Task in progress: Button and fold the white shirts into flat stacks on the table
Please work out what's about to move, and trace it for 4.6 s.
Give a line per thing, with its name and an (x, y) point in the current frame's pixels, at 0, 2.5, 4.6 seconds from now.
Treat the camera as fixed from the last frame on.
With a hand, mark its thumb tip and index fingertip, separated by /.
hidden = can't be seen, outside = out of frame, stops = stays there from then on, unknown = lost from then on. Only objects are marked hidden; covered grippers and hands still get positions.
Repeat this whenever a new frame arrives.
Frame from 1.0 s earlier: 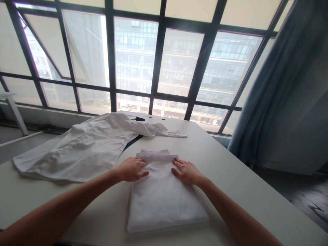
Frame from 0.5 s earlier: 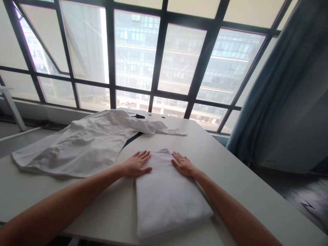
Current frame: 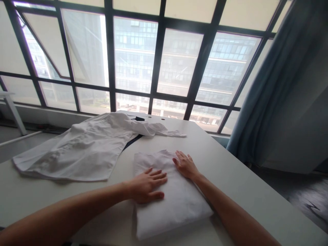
folded white shirt: hidden (226, 160) (198, 149)
white button-up shirt: (85, 147) (85, 147) (112, 172)
left hand: (164, 193)/(170, 178) (136, 159)/(133, 152) (138, 194)/(145, 202)
right hand: (173, 159)/(174, 153) (208, 159)/(211, 158) (178, 160)/(175, 151)

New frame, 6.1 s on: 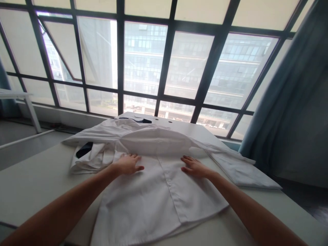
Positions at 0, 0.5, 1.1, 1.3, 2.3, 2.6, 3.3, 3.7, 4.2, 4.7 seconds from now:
white button-up shirt: (164, 181) (162, 185) (160, 190) (160, 189) (162, 187) (162, 188) (162, 190) stops
left hand: (144, 167)/(142, 158) (144, 166)/(145, 155) (143, 174)/(140, 168) (150, 178)/(154, 166) (159, 167)/(156, 168) (161, 164)/(157, 167) (164, 164)/(158, 167) (164, 163)/(159, 167) stops
right hand: (182, 169)/(181, 158) (186, 191)/(190, 173) (192, 190)/(191, 180) (191, 185)/(188, 172) (167, 168)/(161, 167) (165, 163)/(162, 163) (160, 164)/(163, 167) (162, 163)/(162, 165) (158, 163)/(161, 166) (159, 164)/(160, 166)

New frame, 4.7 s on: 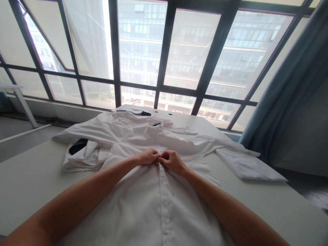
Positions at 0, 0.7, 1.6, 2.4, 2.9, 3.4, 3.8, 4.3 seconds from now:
white button-up shirt: (163, 187) (164, 185) (163, 184) (160, 174) (160, 170) stops
left hand: (164, 156)/(157, 162) (164, 155)/(159, 158) (160, 155)/(159, 155) (147, 137)/(146, 139) (158, 148)/(157, 150) (163, 144)/(156, 146) stops
right hand: (159, 159)/(160, 161) (162, 155)/(164, 159) (164, 155)/(165, 159) (185, 137)/(185, 139) (158, 152)/(163, 151) (162, 146)/(162, 147) (160, 145)/(161, 148) (159, 146)/(159, 148)

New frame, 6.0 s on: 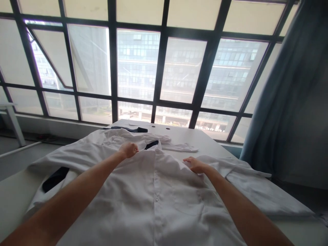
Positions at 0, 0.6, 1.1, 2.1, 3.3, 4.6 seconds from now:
white button-up shirt: (156, 202) (157, 190) (156, 197) (156, 211) stops
left hand: (138, 150)/(137, 152) (142, 145)/(141, 145) (148, 152)/(146, 149) (146, 161)/(149, 155) (150, 167)/(152, 159) (141, 161)/(148, 153)

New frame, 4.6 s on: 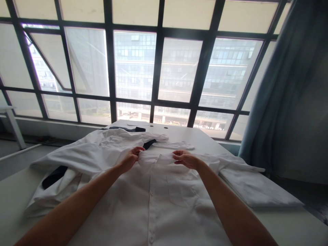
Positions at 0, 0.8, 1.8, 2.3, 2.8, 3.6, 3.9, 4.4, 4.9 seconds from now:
left hand: (137, 159)/(144, 151) (141, 148)/(138, 155) (158, 165)/(156, 166) (158, 163)/(157, 168) (154, 158)/(154, 157) (145, 155)/(139, 159) (147, 152)/(142, 155) (145, 148)/(145, 146) (146, 150)/(143, 142)
right hand: (171, 156)/(172, 156) (170, 156)/(170, 153) (164, 155)/(164, 155) (165, 154)/(164, 150) (168, 154)/(167, 156) (168, 157)/(168, 160) (157, 154)/(158, 152) (149, 168)/(151, 168) (148, 162)/(151, 169)

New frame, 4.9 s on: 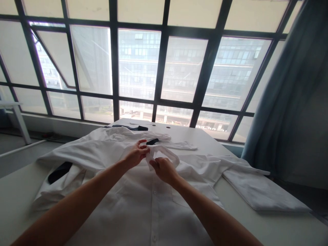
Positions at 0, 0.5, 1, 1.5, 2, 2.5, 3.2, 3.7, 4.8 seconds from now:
white button-up shirt: (155, 206) (155, 206) (154, 204) (154, 203) (154, 197) (155, 193) (157, 184) (161, 187) hidden
left hand: (150, 149)/(147, 141) (148, 150)/(148, 141) (149, 145)/(150, 147) (145, 152)/(145, 153) (148, 142)/(149, 136) (143, 145)/(148, 137) (141, 135)/(139, 133) (137, 141)/(137, 137) unknown
right hand: (151, 161)/(154, 168) (156, 162)/(157, 163) (156, 164)/(157, 161) (166, 169)/(165, 166) (175, 153)/(175, 140) (185, 163)/(185, 161) (202, 145)/(204, 147) (193, 150)/(194, 144) unknown

